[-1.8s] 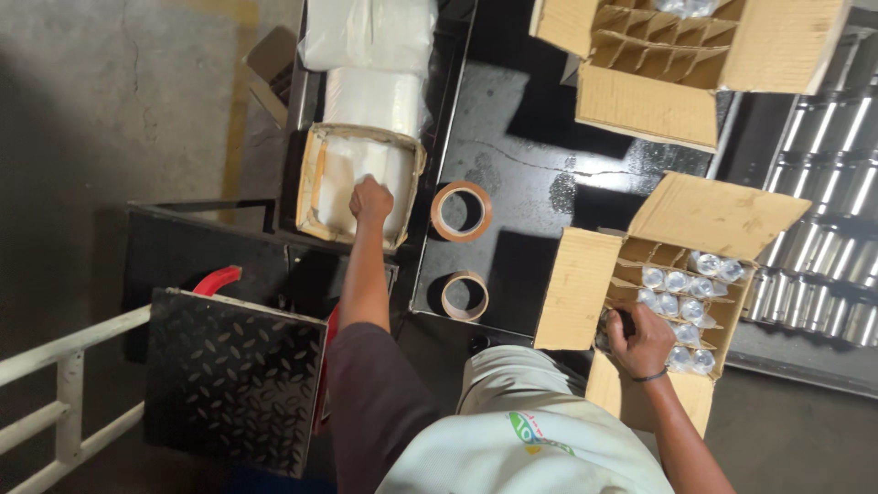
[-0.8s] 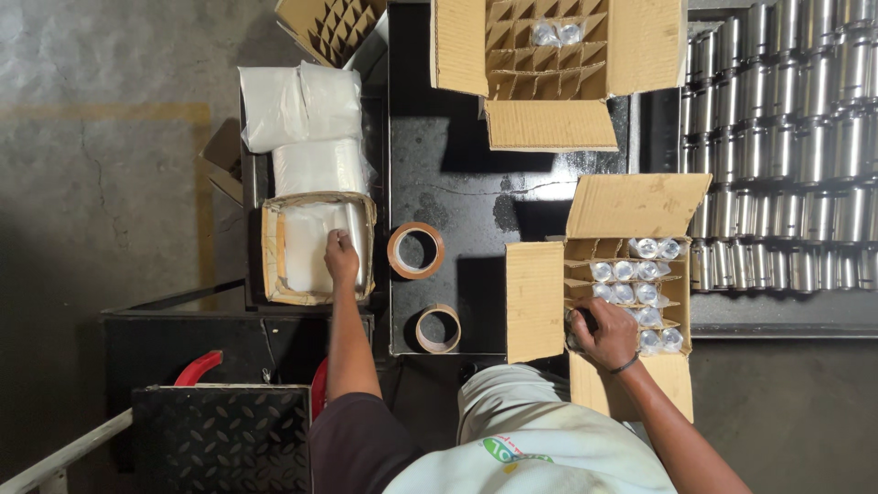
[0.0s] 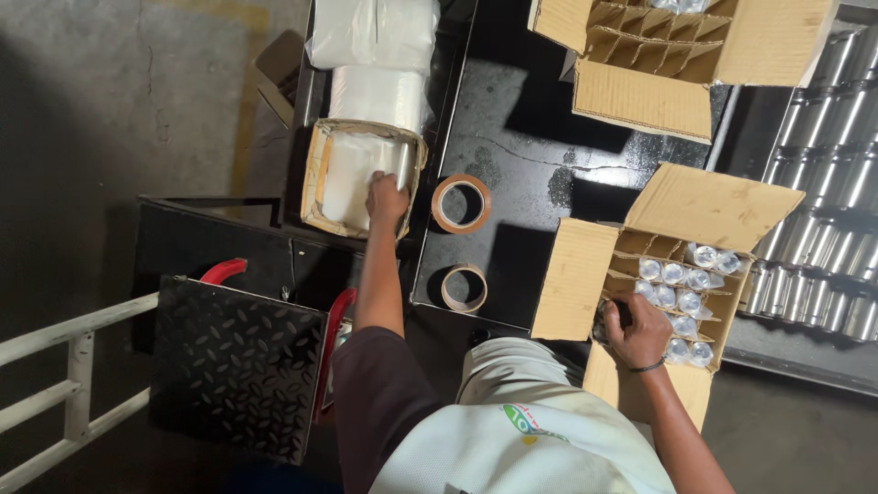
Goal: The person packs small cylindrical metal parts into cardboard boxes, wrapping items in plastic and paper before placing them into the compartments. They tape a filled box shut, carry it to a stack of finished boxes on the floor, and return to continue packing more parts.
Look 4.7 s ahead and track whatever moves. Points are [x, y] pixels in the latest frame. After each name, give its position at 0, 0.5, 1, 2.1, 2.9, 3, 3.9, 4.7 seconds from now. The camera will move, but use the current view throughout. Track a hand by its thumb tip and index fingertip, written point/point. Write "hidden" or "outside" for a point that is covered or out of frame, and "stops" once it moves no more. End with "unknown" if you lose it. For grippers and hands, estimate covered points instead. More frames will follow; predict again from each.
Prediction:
bundle of plastic bags: [398, 167] [410, 166] [595, 340] [600, 318] [609, 322] [611, 324] [626, 325] [612, 321]
left hand: [405, 186]/[398, 179] [407, 188]/[396, 174] [571, 338]/[578, 323] [599, 292]/[604, 281] [567, 280]/[554, 255] [563, 279]/[551, 257] [592, 319]/[580, 286] [574, 292]/[562, 274]
right hand: [611, 302]/[615, 300] [605, 297]/[611, 293] [597, 341]/[591, 316] [615, 348]/[598, 339] [678, 390]/[657, 326] [680, 387]/[661, 325] [672, 331]/[664, 313] [648, 342]/[646, 325]

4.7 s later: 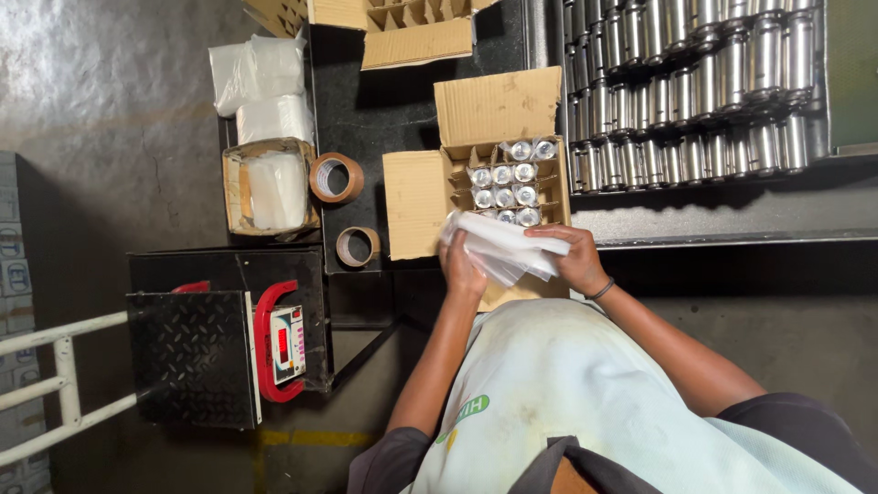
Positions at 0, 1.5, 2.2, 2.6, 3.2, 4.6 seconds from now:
bundle of plastic bags: [505, 244] [507, 227] [512, 206] [513, 241] [533, 220] [505, 217]
clear plastic bag: hidden hidden hidden [556, 219] [540, 231] [529, 205]
left hand: [468, 229]/[459, 219] [504, 207]/[519, 204] [522, 201]/[531, 197] [512, 223]/[522, 209] [538, 227]/[532, 216] [520, 226]/[515, 214]
right hand: [540, 253]/[527, 236] [516, 244]/[519, 243] [522, 226]/[528, 240] [565, 198]/[562, 201] [538, 236]/[539, 206] [590, 217]/[586, 217]

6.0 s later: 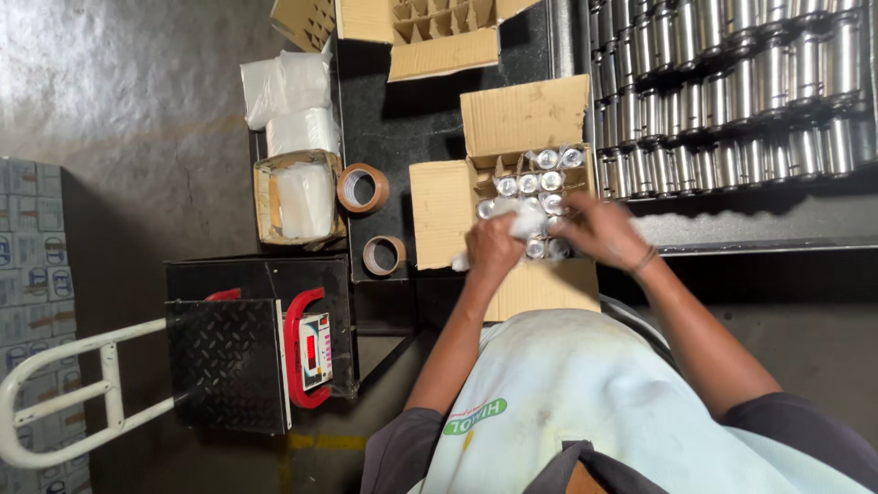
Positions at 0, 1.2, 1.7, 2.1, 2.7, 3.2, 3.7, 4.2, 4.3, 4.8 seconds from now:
bundle of plastic bags: [497, 226] [491, 253] [485, 280] [494, 253] [499, 222] [506, 220] [527, 253] [466, 266] [473, 273] [517, 263]
steel cylindrical pin: hidden [538, 250] [486, 193] stops
steel cylindrical pin: hidden hidden hidden hidden [623, 172] [589, 203] [535, 243] [533, 210] [521, 172] [485, 171]
clear plastic bag: [527, 217] [524, 240] [486, 193] stops
clear plastic bag: hidden hidden hidden [544, 206] [519, 217] [540, 210] [504, 229] [510, 196] [508, 155] [485, 171]
left hand: [537, 227]/[528, 222] [495, 224]/[502, 224] [490, 256]/[498, 245] [501, 230]/[510, 223] [520, 224]/[512, 222] [525, 219]/[518, 217] [538, 250]/[538, 259] [465, 233]/[471, 238] [471, 241]/[474, 240] [501, 237]/[508, 225]
right hand: [557, 233]/[558, 213] [543, 229]/[531, 219] [502, 200]/[484, 171] [565, 190]/[565, 200] [594, 186]/[615, 147] [609, 198]/[602, 209] [556, 260]/[544, 246] [531, 220]/[536, 199] [516, 185]/[526, 161] [534, 226]/[532, 219]

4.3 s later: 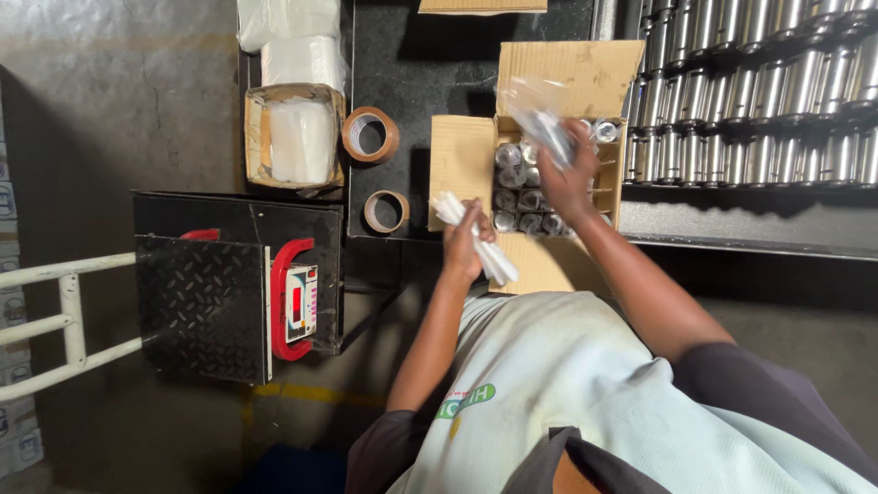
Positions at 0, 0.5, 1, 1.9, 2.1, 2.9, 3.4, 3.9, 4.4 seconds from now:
bundle of plastic bags: [476, 239] [523, 234] [547, 205] [543, 196] [536, 190] [477, 242] [485, 242] [489, 244] [501, 229]
steel cylindrical pin: [551, 137] [509, 132] stops
steel cylindrical pin: hidden hidden hidden [681, 103] [631, 174] [570, 145] [531, 124] [534, 129] [534, 132]
clear plastic bag: [538, 117] [510, 132] stops
clear plastic bag: hidden [529, 201] [557, 243] [573, 190] [570, 184] [558, 122] [520, 123] [530, 133] [530, 130]
left hand: [478, 206]/[481, 205] [510, 205]/[519, 194] [561, 208]/[561, 198] [560, 201]/[546, 205] [552, 192]/[545, 190] [480, 204]/[482, 214] [491, 215]/[493, 213] [498, 215]/[499, 212] [504, 205]/[509, 191]
right hand: [540, 151]/[556, 127] [549, 198]/[548, 190] [575, 220]/[576, 186] [662, 107]/[684, 126] [661, 161]/[627, 171] [557, 157]/[567, 138] [522, 128]/[535, 116] [519, 129]/[529, 113] [519, 219]/[527, 203]

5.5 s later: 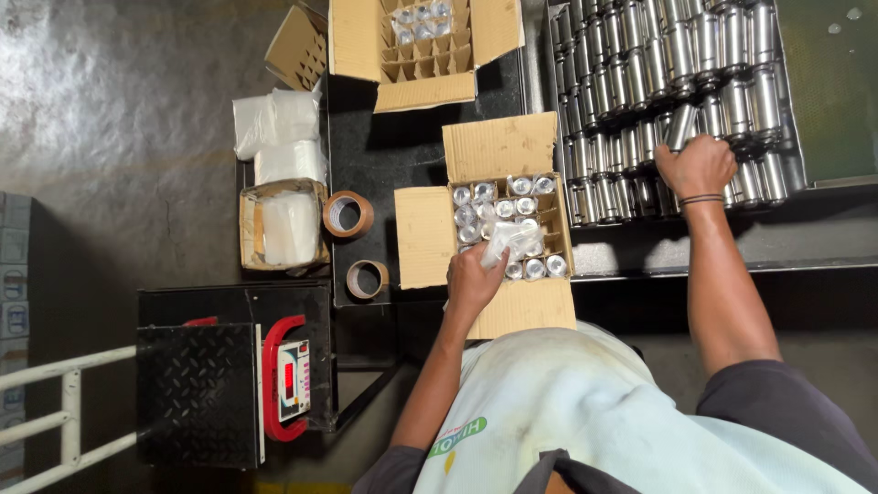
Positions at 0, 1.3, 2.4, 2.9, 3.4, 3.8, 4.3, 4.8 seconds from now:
bundle of plastic bags: [494, 251] [469, 299] [490, 241] [485, 234] [471, 280] [473, 292] [492, 294] [501, 277]
steel cylindrical pin: [680, 129] [508, 190] stops
steel cylindrical pin: hidden hidden hidden [572, 232] [552, 309] [570, 244] [551, 248] [551, 246]
clear plastic bag: [519, 239] [509, 190] [501, 193] hidden hidden hidden hidden hidden
clear plastic bag: hidden hidden [515, 238] [519, 229] [524, 300] [542, 238] [548, 249] hidden
left hand: [508, 250]/[498, 255] [470, 277]/[477, 268] [510, 246]/[507, 241] [505, 238]/[502, 243] [487, 257]/[488, 261] [485, 260]/[484, 269] [500, 275]/[507, 267] [522, 250]/[521, 250]
right hand: [660, 147]/[684, 160] [503, 190]/[515, 174] [587, 220]/[602, 190] [575, 227]/[565, 233] [545, 304]/[536, 295] [556, 264]/[558, 246] [543, 259]/[540, 237] [561, 248]/[569, 242]

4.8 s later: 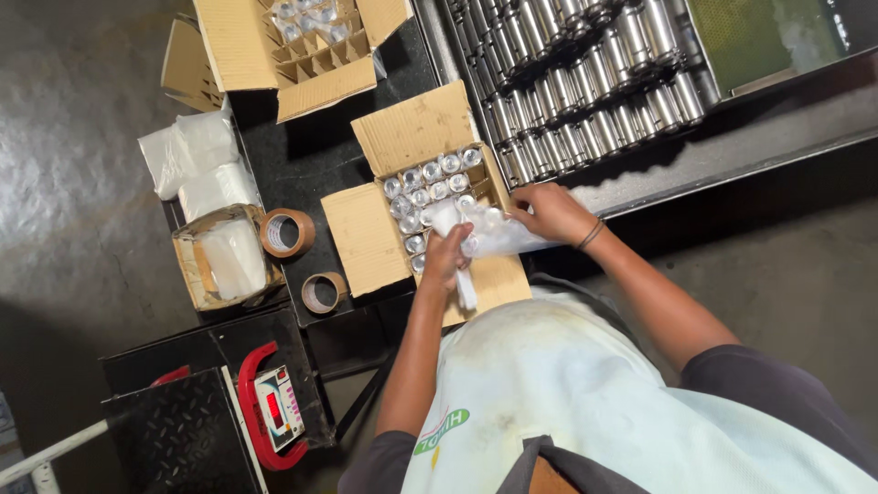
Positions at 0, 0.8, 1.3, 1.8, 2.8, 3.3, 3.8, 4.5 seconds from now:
bundle of plastic bags: [456, 254] [442, 225] [448, 258] [444, 273] [479, 213] [439, 221] [449, 211] [414, 265]
steel cylindrical pin: hidden [511, 140] [492, 244] [487, 185] hidden hidden hidden hidden
steel cylindrical pin: hidden hidden hidden hidden hidden [549, 87] [505, 193] [484, 157]
clear plastic bag: [505, 236] [466, 211] [479, 235] [487, 185] hidden hidden hidden hidden
clear plastic bag: hidden hidden hidden hidden [490, 206] [453, 210] [462, 187] [476, 159]
left hand: [469, 223]/[469, 222] [454, 222]/[445, 224] [439, 217]/[448, 224] [442, 236]/[446, 244] [485, 210]/[481, 204] [452, 218]/[440, 232] [462, 212]/[459, 210] [410, 229]/[419, 236]
right hand: [504, 213]/[512, 204] [525, 136]/[521, 151] [487, 225]/[481, 227] [490, 197]/[485, 184] [495, 223]/[494, 209] [532, 106]/[566, 79] [531, 187]/[526, 198] [486, 170]/[482, 147]

